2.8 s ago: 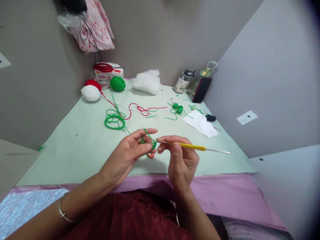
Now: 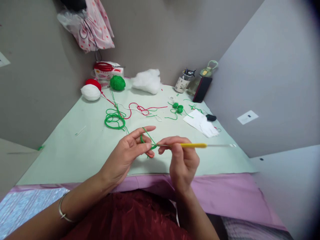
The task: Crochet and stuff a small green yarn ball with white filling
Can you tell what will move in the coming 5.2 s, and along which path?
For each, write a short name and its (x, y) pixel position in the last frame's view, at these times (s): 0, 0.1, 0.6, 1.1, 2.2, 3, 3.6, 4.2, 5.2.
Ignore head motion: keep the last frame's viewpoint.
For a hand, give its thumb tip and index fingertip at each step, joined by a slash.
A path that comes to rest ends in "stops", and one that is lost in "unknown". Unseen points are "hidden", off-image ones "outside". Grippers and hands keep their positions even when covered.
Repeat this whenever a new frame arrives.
yellow-handled crochet hook: (192, 145) (180, 169) (185, 151) (187, 144) (184, 144) (189, 143) (190, 143) (186, 148) (188, 142)
left hand: (155, 142)/(155, 127) (155, 142)/(154, 127) (159, 144)/(160, 133) (154, 139)/(157, 130) (159, 141)/(158, 129) (155, 142)/(156, 129) (157, 143)/(158, 130) (160, 144)/(160, 133) (157, 144)/(157, 143)
right hand: (172, 144)/(163, 144) (161, 151)/(154, 147) (167, 143)/(159, 142) (171, 140)/(163, 139) (167, 140)/(160, 139) (177, 139)/(169, 141) (178, 139)/(170, 141) (169, 142)/(163, 142) (180, 139)/(173, 142)

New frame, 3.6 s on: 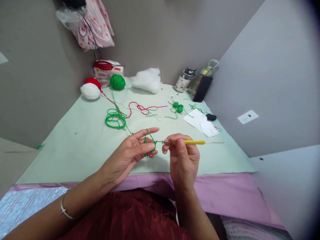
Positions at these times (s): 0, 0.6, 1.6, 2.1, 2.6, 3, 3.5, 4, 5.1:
yellow-handled crochet hook: (191, 142) (187, 147) (189, 141) (194, 149) (195, 147) (196, 148) (191, 146) stops
left hand: (157, 142)/(159, 129) (160, 144)/(160, 132) (157, 143)/(157, 142) (158, 142)/(156, 138) (156, 141)/(155, 138) (156, 141)/(155, 139) (156, 143)/(156, 137) (156, 142)/(156, 133) (157, 143)/(154, 142)
right hand: (178, 138)/(171, 141) (170, 141)/(164, 141) (181, 138)/(173, 141) (178, 143)/(171, 143) (179, 143)/(172, 144) (180, 142)/(173, 143) (177, 142)/(169, 143) stops

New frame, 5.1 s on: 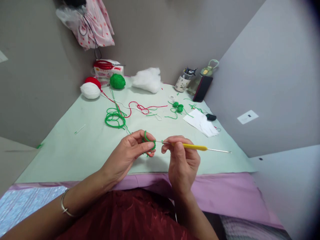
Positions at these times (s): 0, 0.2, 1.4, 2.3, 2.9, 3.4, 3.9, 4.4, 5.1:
yellow-handled crochet hook: (193, 147) (192, 150) (194, 150) (183, 151) (166, 174) (184, 146) (182, 145) (192, 144) (179, 166)
left hand: (157, 142)/(154, 142) (158, 143)/(154, 142) (155, 143)/(154, 141) (156, 145)/(154, 125) (156, 143)/(156, 131) (157, 143)/(157, 132) stops
right hand: (177, 141)/(169, 143) (174, 143)/(168, 144) (177, 143)/(170, 144) (164, 144)/(160, 143) (158, 151)/(152, 146) (166, 143)/(160, 142) (166, 141)/(161, 140) (172, 141)/(166, 140) (163, 149)/(157, 145)

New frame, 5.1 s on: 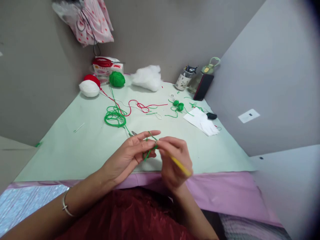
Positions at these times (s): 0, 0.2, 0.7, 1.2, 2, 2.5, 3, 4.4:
yellow-handled crochet hook: (179, 165) (189, 143) (187, 155) (186, 140) (184, 136) (187, 141) (188, 146) (180, 165)
small green crochet piece: (155, 145) (154, 144) (157, 143) (156, 143) (155, 144) (160, 142) (159, 142) (149, 143)
left hand: (156, 140)/(159, 131) (156, 141)/(159, 132) (158, 141)/(161, 133) (157, 140)/(160, 131) (158, 141)/(162, 132) (159, 145)/(159, 130) (161, 144)/(159, 129) (150, 143)/(153, 129)
right hand: (164, 148)/(157, 144) (172, 140)/(165, 141) (168, 145)/(163, 141) (172, 138)/(165, 139) (178, 134)/(171, 139) (173, 137)/(167, 137) (171, 140)/(166, 138) (160, 151)/(151, 149)

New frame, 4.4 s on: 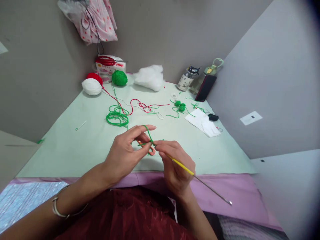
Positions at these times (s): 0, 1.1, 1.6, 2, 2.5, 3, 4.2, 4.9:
yellow-handled crochet hook: (182, 166) (198, 149) (195, 144) (202, 142) (197, 125) (186, 110) (198, 135) (188, 128)
small green crochet piece: (151, 143) (156, 141) (157, 141) (158, 140) (156, 131) (159, 118) (175, 136) (170, 121)
left hand: (152, 143)/(155, 129) (157, 139)/(159, 127) (164, 144)/(164, 126) (162, 143)/(165, 124) (163, 132)/(165, 117) (161, 117)/(165, 109) (175, 141)/(174, 122) (173, 116)/(172, 115)
right hand: (162, 151)/(154, 149) (182, 142)/(175, 143) (181, 140)/(173, 142) (186, 137)/(178, 140) (183, 122)/(174, 126) (177, 110)/(171, 114) (177, 132)/(179, 132) (172, 124)/(168, 118)

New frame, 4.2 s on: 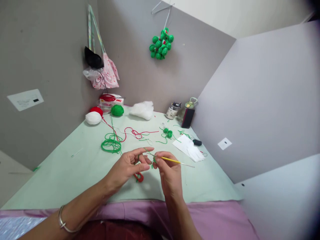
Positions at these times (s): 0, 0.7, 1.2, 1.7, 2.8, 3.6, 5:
yellow-handled crochet hook: (170, 160) (161, 155) (152, 151) (152, 153) (157, 163) (157, 165) (163, 157)
small green crochet piece: (154, 161) (150, 149) (142, 146) (144, 148) (141, 157) (141, 160) (140, 161)
left hand: (153, 165)/(154, 149) (152, 145)/(152, 144) (145, 140)/(143, 144) (146, 142)/(144, 146) (141, 158)/(141, 149) (141, 155)/(142, 150) (141, 160)/(141, 150)
right hand: (155, 157)/(157, 158) (151, 151)/(148, 147) (184, 114)/(188, 113) (184, 116)/(188, 116) (146, 158)/(142, 155) (143, 160)/(145, 158) (157, 156)/(150, 159)

